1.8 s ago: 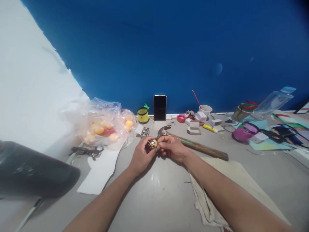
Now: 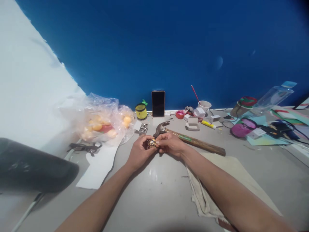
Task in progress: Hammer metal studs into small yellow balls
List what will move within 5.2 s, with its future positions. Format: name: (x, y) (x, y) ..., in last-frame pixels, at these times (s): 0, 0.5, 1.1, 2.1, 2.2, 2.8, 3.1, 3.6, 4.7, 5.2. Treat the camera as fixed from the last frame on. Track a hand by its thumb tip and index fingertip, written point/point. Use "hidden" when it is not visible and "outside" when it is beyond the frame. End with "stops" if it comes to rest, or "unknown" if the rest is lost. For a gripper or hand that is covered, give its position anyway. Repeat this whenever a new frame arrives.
small yellow ball with metal studs: (152, 144) (151, 144) (152, 143) (152, 143) (152, 143) (153, 143) (152, 143) (150, 141) (144, 140) (143, 140)
claw hammer with wooden handle: (189, 140) (189, 140) (189, 140) (189, 140) (189, 140) (189, 140) (189, 140) (189, 140) (179, 131) (180, 131)
left hand: (156, 147)/(154, 141) (158, 146)/(154, 142) (159, 146)/(153, 141) (158, 145)/(153, 141) (158, 145)/(153, 141) (158, 147)/(153, 141) (159, 147)/(153, 141) (153, 142)/(152, 140) (152, 143)/(149, 139) (149, 143)/(150, 141)
right hand: (154, 144)/(157, 143) (154, 146)/(157, 143) (156, 142)/(157, 141) (153, 141)/(157, 144) (153, 141)/(157, 144) (154, 139)/(157, 141) (152, 141)/(157, 142) (156, 138)/(158, 140) (164, 129)/(164, 128) (162, 130)/(164, 132)

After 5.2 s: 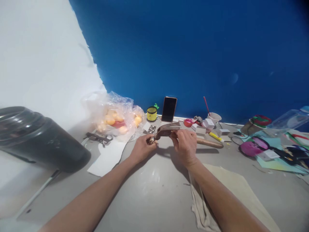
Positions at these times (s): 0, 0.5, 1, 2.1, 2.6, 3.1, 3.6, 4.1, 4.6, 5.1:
small yellow ball with metal studs: (151, 140) (151, 142) (152, 139) (152, 138) (144, 132) hidden hidden hidden hidden (151, 140)
claw hammer with wooden handle: (188, 137) (187, 140) (188, 137) (196, 149) stops
left hand: (156, 144)/(157, 142) (157, 144)/(156, 144) (156, 143)/(155, 144) (155, 142)/(154, 137) (149, 132)/(150, 133) (149, 127)/(148, 130) (150, 127)/(150, 130) (151, 127)/(150, 130) (150, 125)/(149, 127) (158, 139)/(158, 136)
right hand: (171, 134)/(172, 136) (172, 134)/(172, 135) (172, 133)/(173, 135) (176, 139)/(176, 137) (167, 140)/(166, 138) (167, 140)/(166, 138) (167, 140)/(166, 139) (167, 140)/(165, 139) (167, 140)/(165, 139) (165, 139)/(163, 140)

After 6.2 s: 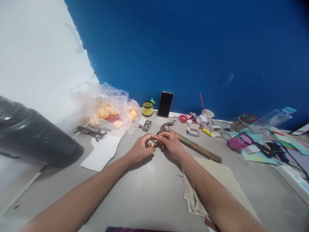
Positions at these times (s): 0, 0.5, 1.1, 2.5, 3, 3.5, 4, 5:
small yellow ball with metal studs: (151, 143) (152, 137) (151, 139) (152, 143) (151, 142) (152, 142) (151, 143) (148, 136)
left hand: (155, 149)/(158, 142) (155, 140)/(154, 134) (155, 144)/(154, 134) (156, 147)/(157, 143) (154, 147)/(157, 144) (156, 147)/(157, 141) (156, 148)/(159, 141) (152, 141)/(152, 131)
right hand: (157, 138)/(158, 138) (162, 135)/(163, 136) (158, 138)/(159, 138) (154, 144)/(157, 144) (154, 143)/(156, 143) (155, 140)/(158, 141) (153, 142)/(157, 143) (168, 132)/(168, 129)

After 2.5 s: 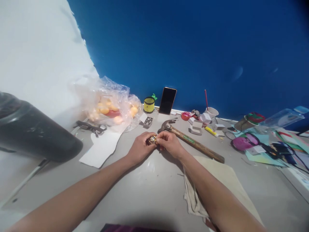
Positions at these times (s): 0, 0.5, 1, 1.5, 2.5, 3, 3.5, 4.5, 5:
small yellow ball with metal studs: (152, 140) (152, 139) (152, 139) (152, 140) (148, 133) (147, 134) (148, 134) stops
claw hammer with wooden handle: (189, 140) (189, 140) (189, 140) (189, 140) (190, 141) (189, 140) (186, 132) stops
left hand: (156, 144)/(157, 140) (155, 145)/(157, 141) (157, 145)/(158, 138) (157, 146)/(159, 139) (153, 139)/(153, 128) (150, 138)/(151, 129) (153, 139)/(153, 131) stops
right hand: (154, 141)/(157, 141) (155, 140)/(157, 141) (156, 137)/(159, 139) (154, 140)/(157, 141) (169, 130)/(170, 126) (172, 130)/(173, 127) (169, 128)/(168, 124) stops

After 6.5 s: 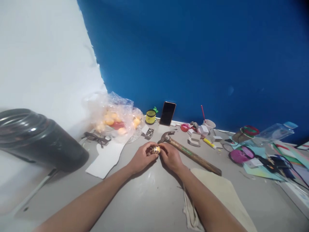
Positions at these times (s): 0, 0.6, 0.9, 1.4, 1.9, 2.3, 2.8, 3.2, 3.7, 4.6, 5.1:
small yellow ball with metal studs: (156, 150) (165, 164) (156, 159) hidden hidden hidden hidden (144, 141) (148, 143) (153, 146) (154, 148)
cream cloth: (215, 202) (215, 202) (215, 202) (207, 201) (206, 197) stops
left hand: (159, 155)/(159, 147) (169, 173)/(167, 165) (159, 167)/(162, 161) (183, 204)/(187, 204) (147, 136)/(148, 140) (149, 133)/(149, 137) (150, 131)/(152, 133) (151, 141)/(151, 142) (151, 142)/(151, 139) (156, 150)/(156, 142) (159, 152)/(159, 145)
right hand: (161, 149)/(157, 147) (195, 118)/(191, 128) (231, 83)/(207, 103) (187, 107)/(180, 118) (155, 139)/(154, 144) (155, 138)/(155, 144) (157, 136)/(157, 141) (155, 138)/(154, 140) (157, 138)/(157, 140) (160, 146)/(162, 147) (159, 148)/(160, 149)

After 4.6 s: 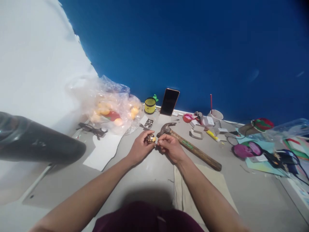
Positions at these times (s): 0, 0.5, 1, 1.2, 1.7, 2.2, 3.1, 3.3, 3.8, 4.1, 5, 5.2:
left hand: (155, 143)/(155, 134) (157, 145)/(158, 138) (158, 145)/(158, 140) (159, 145)/(159, 141) (157, 146)/(159, 142) stops
right hand: (159, 141)/(160, 141) (157, 143)/(159, 143) (156, 143)/(159, 143) (156, 143)/(159, 144) (155, 145)/(158, 145) stops

